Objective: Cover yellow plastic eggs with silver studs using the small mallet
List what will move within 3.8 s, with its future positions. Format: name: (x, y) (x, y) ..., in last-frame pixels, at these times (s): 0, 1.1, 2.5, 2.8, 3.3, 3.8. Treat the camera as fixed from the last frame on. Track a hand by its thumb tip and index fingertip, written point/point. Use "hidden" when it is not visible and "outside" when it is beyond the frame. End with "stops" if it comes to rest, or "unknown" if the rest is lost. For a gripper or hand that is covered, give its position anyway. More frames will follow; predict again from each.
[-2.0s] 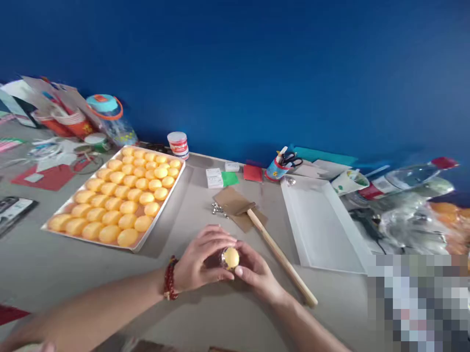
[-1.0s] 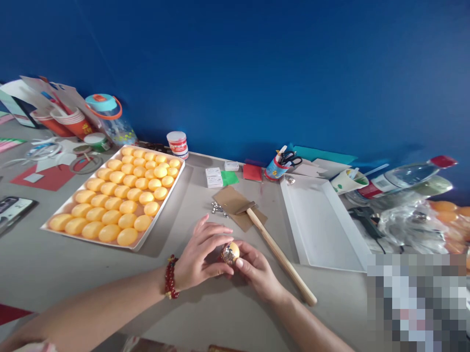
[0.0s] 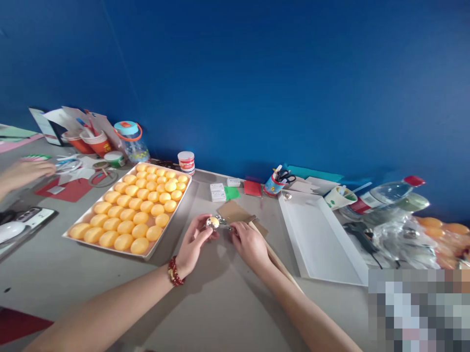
yellow egg partly covered with silver studs: (214, 222) (222, 237) stops
left hand: (210, 227)/(210, 216) (222, 245)/(225, 229) (222, 246)/(228, 233) stops
right hand: (234, 230)/(229, 228) (235, 239)/(237, 242) (230, 240)/(232, 243) stops

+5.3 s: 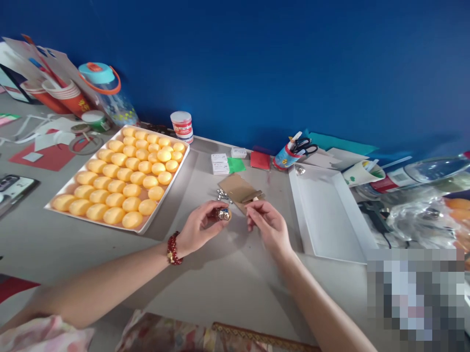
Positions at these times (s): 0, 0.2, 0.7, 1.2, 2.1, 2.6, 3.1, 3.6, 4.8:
small wooden-handled mallet: (256, 200) (271, 224) (284, 232) (273, 245) (273, 247) (273, 247) (271, 247) (272, 245) (280, 230)
right hand: (249, 207)/(247, 209) (259, 217)/(259, 208) (277, 224)/(271, 213) (263, 238)/(255, 228) (262, 238)/(253, 227) (263, 238)/(254, 227) (262, 238)/(253, 227) (264, 236)/(256, 228) (272, 223)/(268, 209)

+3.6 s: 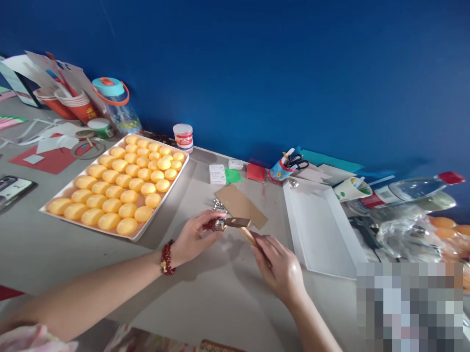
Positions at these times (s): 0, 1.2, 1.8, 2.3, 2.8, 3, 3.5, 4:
yellow egg partly covered with silver studs: (220, 225) (219, 228) (232, 249) (235, 252) stops
small wooden-handled mallet: (265, 258) (274, 243) (277, 255) stops
left hand: (223, 233)/(227, 218) (222, 237)/(227, 218) (228, 258)/(239, 242) (227, 244)/(239, 242) (229, 246)/(235, 245) (229, 248)/(236, 243) stops
right hand: (258, 248)/(250, 239) (266, 235)/(263, 221) (234, 266)/(240, 239) (230, 262)/(236, 240) stops

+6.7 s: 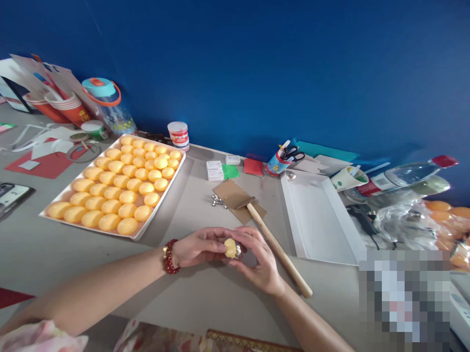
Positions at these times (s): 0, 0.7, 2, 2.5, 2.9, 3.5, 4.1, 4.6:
yellow egg partly covered with silver studs: (232, 248) (231, 249) (233, 249) (233, 248) (231, 252) (229, 251) (231, 245) (222, 234)
left hand: (227, 248)/(240, 240) (231, 248)/(242, 243) (233, 251)/(240, 246) (234, 249)/(241, 244) (231, 253)/(238, 249) (230, 248)/(236, 252) (230, 248)/(237, 243) (218, 235)/(232, 228)
right hand: (232, 264)/(231, 235) (232, 259)/(230, 242) (238, 257)/(233, 248) (237, 257)/(232, 242) (240, 255)/(233, 245) (239, 254)/(232, 245) (232, 258)/(234, 238) (238, 224)/(233, 219)

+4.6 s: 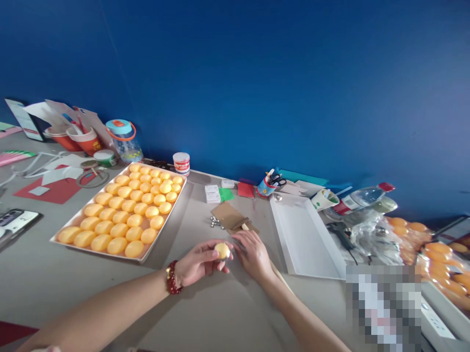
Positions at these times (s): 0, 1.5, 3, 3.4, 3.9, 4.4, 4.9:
yellow egg partly covered with silver studs: (222, 252) (215, 235) (218, 240) stops
silver stud: hidden (227, 237) (224, 247) (224, 246) stops
left hand: (220, 253)/(230, 247) (215, 236)/(219, 228) (221, 248)/(223, 233) stops

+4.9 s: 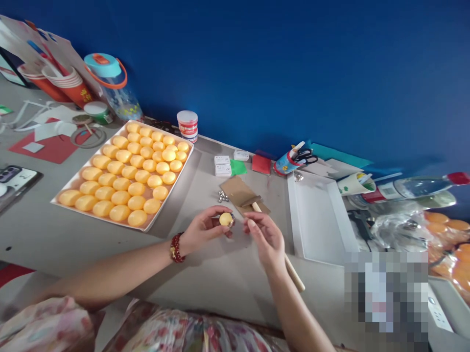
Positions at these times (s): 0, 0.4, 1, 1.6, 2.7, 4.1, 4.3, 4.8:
yellow egg partly covered with silver studs: (226, 220) (224, 215) (223, 213) (222, 212) (222, 212) (230, 229) (232, 232) (234, 239)
small wooden-handled mallet: (286, 260) (271, 233) (269, 245) (266, 245) (268, 245) (277, 241) stops
left hand: (229, 230)/(231, 213) (225, 223)/(229, 208) (226, 220)/(227, 207) (226, 220)/(226, 206) (226, 220)/(227, 205) (229, 240)/(234, 211) (229, 243)/(237, 214) (230, 249)/(240, 221)
right hand: (251, 219)/(247, 214) (264, 225)/(262, 216) (259, 240)/(251, 229) (257, 238)/(249, 228) (256, 236)/(249, 226) (240, 237)/(235, 224) (239, 236)/(234, 228) (237, 242)/(232, 232)

